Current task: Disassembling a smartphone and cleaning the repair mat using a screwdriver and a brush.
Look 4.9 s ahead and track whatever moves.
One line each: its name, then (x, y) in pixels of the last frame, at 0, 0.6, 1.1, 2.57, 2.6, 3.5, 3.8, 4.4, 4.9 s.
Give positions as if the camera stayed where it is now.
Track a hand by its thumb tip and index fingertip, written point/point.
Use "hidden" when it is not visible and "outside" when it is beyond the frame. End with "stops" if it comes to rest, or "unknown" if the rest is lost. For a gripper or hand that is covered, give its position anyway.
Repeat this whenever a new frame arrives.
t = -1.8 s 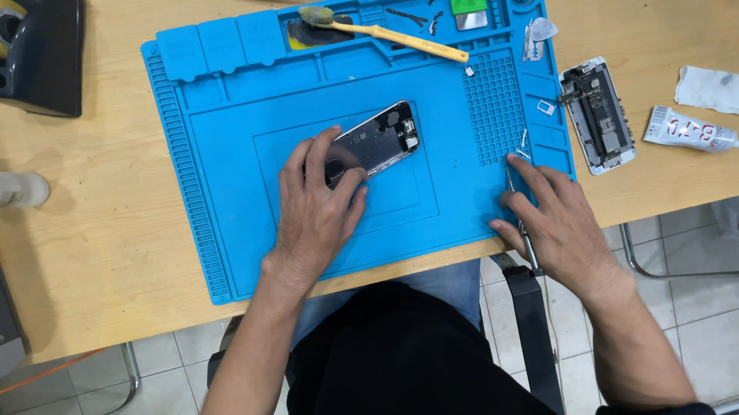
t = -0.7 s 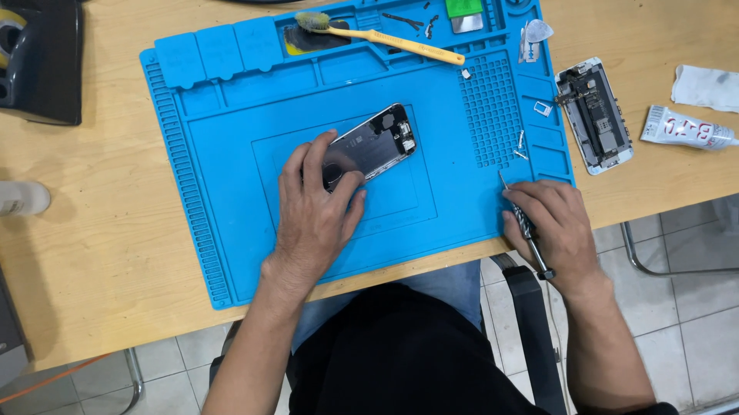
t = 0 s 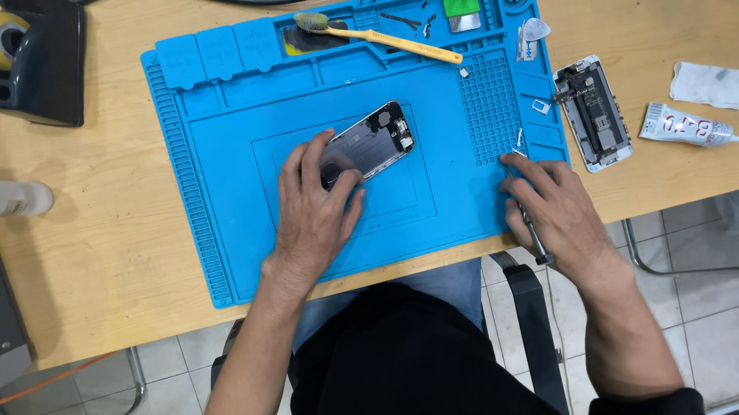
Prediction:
smartphone rear housing: (365, 146) (365, 149) (369, 151) (354, 105) (353, 103) (350, 119) (350, 120) (351, 122) (363, 127)
metal precision screwdriver with black cap: (528, 221) (510, 222) (546, 183) (435, 25) (438, 23) (496, 34) (484, 103) (473, 172) (472, 194)
left hand: (359, 186)/(355, 177) (356, 187)/(354, 180) (354, 177)/(362, 173) (350, 139)/(343, 118) (350, 137)/(342, 119) (346, 128)/(341, 112) (345, 125)/(341, 110) (343, 126)/(342, 117) (348, 140)/(351, 112)
right hand: (513, 196)/(506, 193) (480, 206)/(485, 191) (514, 186)/(581, 130) (421, 29)/outside (423, 34)/outside (477, 34)/outside (456, 112)/(466, 94) (444, 160)/(441, 149) (446, 179)/(446, 169)

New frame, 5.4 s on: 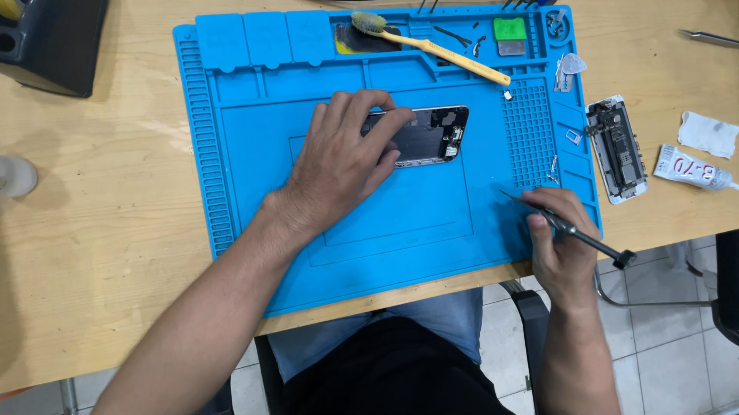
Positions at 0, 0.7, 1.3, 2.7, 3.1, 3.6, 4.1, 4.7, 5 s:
metal precision screwdriver with black cap: (566, 227) (544, 226) (555, 248) (545, 247) (510, 284) (504, 295) (494, 278) (522, 267) (519, 255)
right hand: (534, 216)/(526, 197) (513, 211)/(514, 200) (530, 238)/(520, 212) (518, 234)/(519, 218) (484, 274)/(480, 255) (478, 284)/(478, 267) (469, 264)/(469, 248) (493, 258)/(489, 245) (487, 250)/(482, 238)

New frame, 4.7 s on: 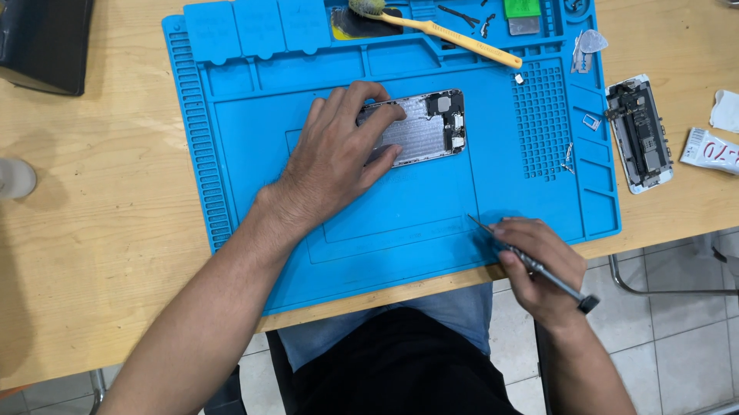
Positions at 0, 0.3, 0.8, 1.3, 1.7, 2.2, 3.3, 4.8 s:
smartphone rear housing: (410, 129) (411, 129) (411, 130) (410, 132) (410, 131) (410, 134) (90, 225) outside
metal precision screwdriver with black cap: (531, 263) (528, 251) (530, 250) (637, 222) (612, 146) (607, 175) stops
yellow toothbrush: (438, 31) (438, 31) (438, 31) (438, 31) (438, 31) (438, 31) (435, 34) (323, 151)
left hand: (396, 147)/(397, 112) (397, 147)/(397, 111) (397, 147)/(396, 112) (398, 148)/(397, 114) (398, 149)/(396, 114) (397, 150)/(403, 90) (102, 276)/(90, 263) outside
right hand: (500, 254)/(496, 239) (494, 245)/(489, 232) (496, 244)/(492, 230) (599, 217)/(587, 211) (599, 166)/(626, 184) (600, 179)/(621, 176) (474, 43)/(482, 33) (366, 173)/(337, 145)

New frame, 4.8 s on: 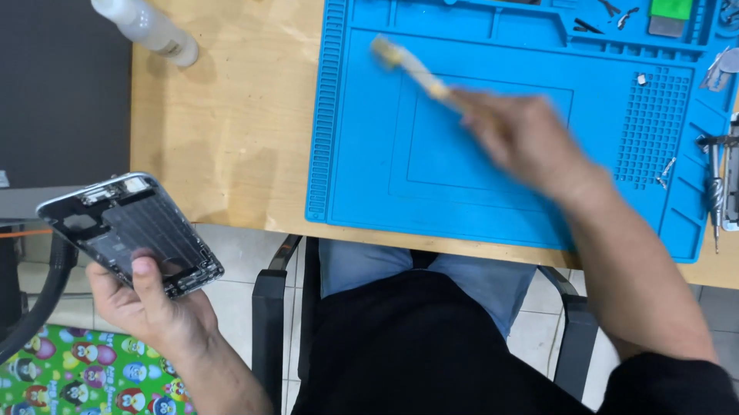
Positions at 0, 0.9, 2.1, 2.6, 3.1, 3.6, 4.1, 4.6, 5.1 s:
smartphone rear housing: (133, 235) (173, 211) (154, 195) (151, 216) (154, 216) (165, 204) (197, 186) (191, 180) (139, 206)
yellow toothbrush: (436, 89) (506, 146) (437, 276) (595, 261) (435, 306) (576, 229) (587, 273) (455, 290) (544, 209)
left hand: (141, 260)/(123, 247) (182, 235)/(168, 225) (163, 222)/(142, 196) (148, 243)/(109, 201) (150, 247)/(110, 205) (170, 232)/(132, 192) (202, 210)/(173, 175) (193, 205)/(161, 162) (136, 239)/(94, 199)
right hand: (465, 122)/(448, 89) (521, 187)/(514, 159) (452, 317)/(452, 324) (597, 303)/(607, 281) (474, 339)/(465, 331) (595, 284)/(593, 243) (610, 328)/(604, 282) (465, 332)/(462, 336) (549, 256)/(553, 229)

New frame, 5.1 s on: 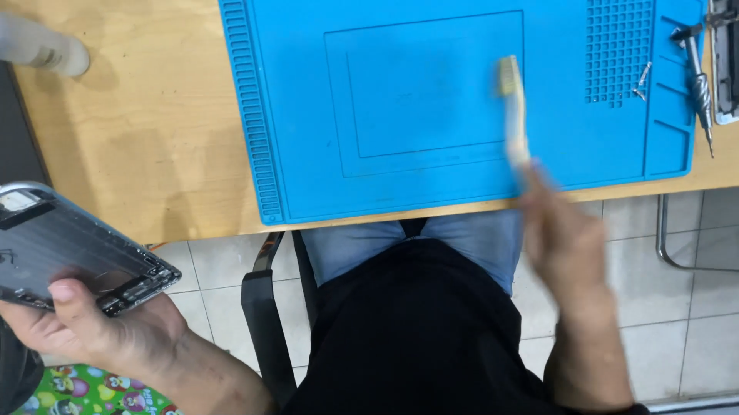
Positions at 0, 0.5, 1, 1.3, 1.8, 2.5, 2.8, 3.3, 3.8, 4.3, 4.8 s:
smartphone rear housing: (60, 251) (5, 308) (21, 285) (211, 178) (454, 51) outside outside outside outside stops
metal precision screwdriver with black cap: (699, 89) (699, 89) (699, 89) (699, 89) (698, 75) outside outside outside outside outside outside
yellow toothbrush: (518, 152) (384, 184) (372, 144) (422, 9) outside stops
left hand: (62, 290)/(4, 256) (12, 346)/outside (38, 317)/outside (203, 206)/(186, 201) (437, 48)/(444, 22) outside outside (446, 32)/outside (434, 6)/outside (435, 7)/outside (435, 1)/outside
right hand: (532, 201)/(530, 172) (422, 218)/(406, 195) (427, 175)/(404, 160) (469, 69)/(454, 26) (692, 105)/(712, 49) outside outside outside outside outside outside

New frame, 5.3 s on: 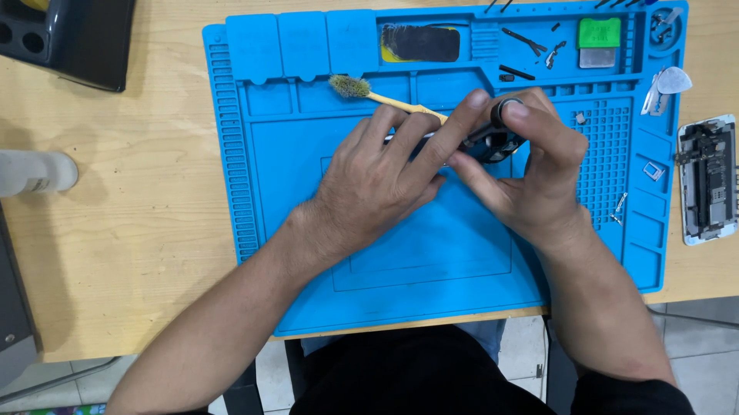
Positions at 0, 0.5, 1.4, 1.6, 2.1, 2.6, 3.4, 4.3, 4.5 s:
smartphone rear housing: (454, 149) (443, 149) (440, 153) (438, 154) (440, 154) (442, 150) (444, 155) (436, 203) (437, 203)
metal precision screwdriver with black cap: (479, 135) (458, 129) (467, 141) (464, 142) (474, 141) (465, 130) (466, 133) (637, 166) (671, 165)
left hand: (427, 135)/(474, 103) (430, 150)/(439, 78) (412, 139)/(421, 128) (413, 140)/(421, 128) (420, 145)/(423, 130) (421, 145)/(427, 127) (425, 151)/(429, 134) (418, 174)/(409, 169) (424, 156)/(434, 131)
right hand: (444, 151)/(511, 120) (455, 146)/(489, 97) (460, 156)/(499, 117) (454, 160)/(495, 123) (451, 159)/(504, 121) (452, 148)/(501, 103) (438, 150)/(493, 110) (592, 124)/outside (614, 123)/outside

